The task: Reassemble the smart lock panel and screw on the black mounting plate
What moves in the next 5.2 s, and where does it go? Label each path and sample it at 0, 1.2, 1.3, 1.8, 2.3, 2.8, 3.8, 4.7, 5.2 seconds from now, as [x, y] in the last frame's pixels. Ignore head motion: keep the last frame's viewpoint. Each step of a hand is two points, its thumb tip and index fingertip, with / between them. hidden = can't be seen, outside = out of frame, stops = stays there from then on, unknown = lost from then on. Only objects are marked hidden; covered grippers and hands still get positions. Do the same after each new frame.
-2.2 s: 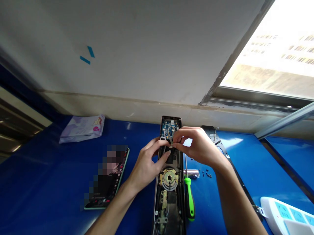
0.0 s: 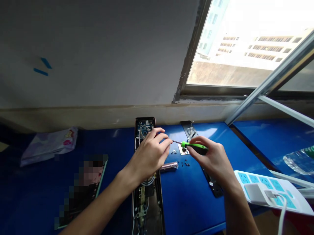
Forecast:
green and black screwdriver: [190, 146] [190, 141] [189, 141] [185, 136] [186, 136] [194, 135] [196, 135] [178, 120] [161, 122]
small screw: hidden hidden hidden hidden hidden hidden hidden [149, 147] [138, 150]
left hand: [168, 145]/[173, 145] [168, 150]/[170, 152] [167, 150]/[170, 153] [165, 150]/[167, 153] [165, 151]/[167, 153] [178, 152]/[176, 152] [176, 153]/[178, 152] [158, 152]/[153, 154] [153, 153]/[143, 155]
right hand: [187, 147]/[190, 147] [186, 139]/[189, 137] [186, 139]/[189, 137] [183, 134]/[186, 132] [184, 134]/[187, 131] [190, 131]/[194, 129] [191, 133]/[195, 129] [177, 114]/[186, 103] [162, 119]/[175, 107]

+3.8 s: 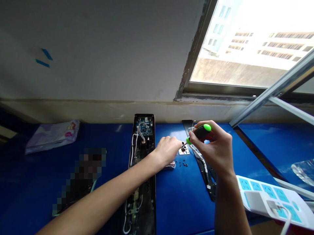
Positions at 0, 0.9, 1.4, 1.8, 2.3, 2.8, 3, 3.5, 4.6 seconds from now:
green and black screwdriver: [195, 136] [178, 120] [164, 122] [160, 123] [162, 123] [157, 120] [155, 119] [145, 113] [126, 118]
small screw: hidden [144, 146] [132, 148] [129, 149] [129, 148] [126, 150] [125, 150] [115, 137] hidden
left hand: [174, 152]/[176, 151] [154, 150]/[148, 152] [148, 151]/[139, 153] [146, 152]/[134, 154] [143, 151]/[136, 148] [138, 151]/[134, 145] [139, 151]/[135, 145] [120, 144]/[122, 134] [132, 150]/[135, 137]
right hand: [190, 134]/[195, 130] [175, 113]/[184, 101] [157, 117]/[172, 105] [154, 118]/[168, 106] [155, 114]/[173, 107] [153, 116]/[165, 93] [150, 118]/[164, 93] [145, 118]/[151, 87] [130, 123]/[118, 95]

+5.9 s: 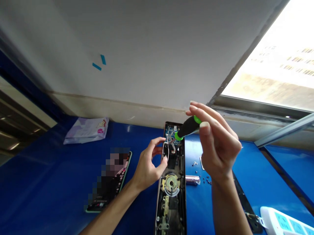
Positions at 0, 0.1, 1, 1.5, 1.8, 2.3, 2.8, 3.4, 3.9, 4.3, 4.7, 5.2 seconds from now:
green and black screwdriver: [184, 131] [184, 130] [185, 134] [186, 132] [185, 137] [184, 132] [184, 132] [184, 134] [181, 140] [179, 142] [181, 142] [214, 137]
left hand: [165, 157]/[165, 141] [166, 157]/[165, 141] [166, 157]/[165, 142] [166, 155]/[164, 142] [165, 156]/[164, 143] [165, 155]/[163, 143] [165, 156]/[163, 143] [164, 155]/[163, 143] [166, 156]/[164, 143] [166, 155]/[163, 143] [164, 157]/[163, 147] [168, 158]/[168, 144]
right hand: [194, 128]/[190, 111] [194, 129]/[191, 112] [184, 131]/[187, 117] [194, 129]/[189, 112] [183, 134]/[187, 118] [192, 131]/[187, 112] [190, 132]/[187, 111] [179, 137]/[180, 120] [184, 146]/[173, 131] [180, 147]/[167, 134] [178, 148]/[171, 134] [210, 141]/[222, 121]

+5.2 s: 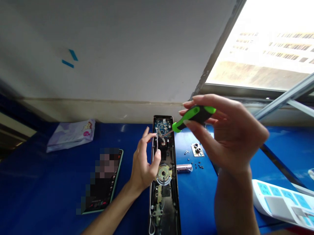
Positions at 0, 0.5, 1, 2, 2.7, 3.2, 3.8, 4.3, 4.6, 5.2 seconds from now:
green and black screwdriver: [186, 120] [205, 135] [198, 138] [196, 126] [196, 126] [195, 125] [201, 128] [194, 127] [184, 131] [182, 132]
small screw: hidden hidden hidden [170, 156] [167, 155] [168, 154] [170, 151] [174, 142] hidden hidden
left hand: [158, 150]/[157, 137] [184, 151]/[188, 153] [183, 153]/[188, 153] [168, 159]/[171, 157] [165, 155]/[168, 156] [165, 155]/[168, 156] [166, 156]/[169, 149] [162, 154]/[165, 141] stops
right hand: [186, 126]/[189, 103] [199, 132]/[200, 127] [193, 134]/[194, 127] [199, 115]/[205, 104] [198, 121]/[210, 101] [196, 127]/[208, 93] [194, 134]/[219, 103] [188, 133]/[202, 107] [181, 135]/[183, 114] [188, 134]/[182, 115]

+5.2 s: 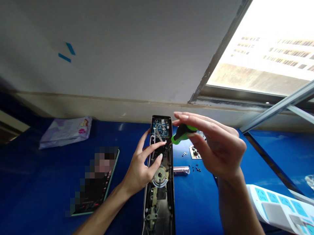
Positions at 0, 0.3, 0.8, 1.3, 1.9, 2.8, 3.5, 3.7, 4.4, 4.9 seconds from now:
green and black screwdriver: [180, 135] [182, 132] [177, 134] [177, 136] [176, 133] [180, 134] [178, 135] [180, 133] [191, 135] [201, 136]
left hand: [159, 154]/[164, 144] [159, 154]/[163, 143] [158, 153]/[163, 143] [159, 152]/[163, 144] [159, 153]/[163, 144] [159, 152]/[163, 145] [158, 153]/[163, 146] [158, 153]/[162, 143] [159, 154]/[160, 140] [178, 160]/[184, 154]
right hand: [187, 136]/[181, 117] [191, 132]/[184, 112] [180, 137]/[176, 116] [176, 136]/[174, 120] [186, 131]/[176, 115] [180, 133]/[182, 114] [178, 139]/[177, 120] [180, 139]/[181, 118] [189, 141]/[188, 123] [197, 135]/[197, 127]

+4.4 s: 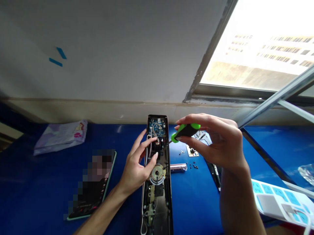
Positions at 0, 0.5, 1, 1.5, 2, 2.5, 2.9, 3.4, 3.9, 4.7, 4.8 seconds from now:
green and black screwdriver: [182, 133] [196, 134] [192, 134] [202, 131] [189, 126] [188, 125] [183, 127] stops
small screw: hidden hidden hidden [184, 161] [161, 155] [158, 150] [158, 151] [155, 151] [155, 149] [155, 151] [155, 152]
left hand: [155, 153]/[156, 140] [174, 159]/[180, 153] [178, 156]/[180, 152] [169, 166]/[170, 158] [158, 158]/[160, 157] [155, 155]/[158, 150] stops
right hand: [181, 139]/[178, 121] [191, 132]/[191, 125] [189, 132]/[188, 125] [200, 122]/[204, 107] [193, 115]/[200, 103] [193, 113]/[201, 102] [185, 118]/[191, 106] [183, 121]/[189, 107] [183, 120]/[190, 107] [185, 119]/[190, 104] [184, 120]/[190, 104]

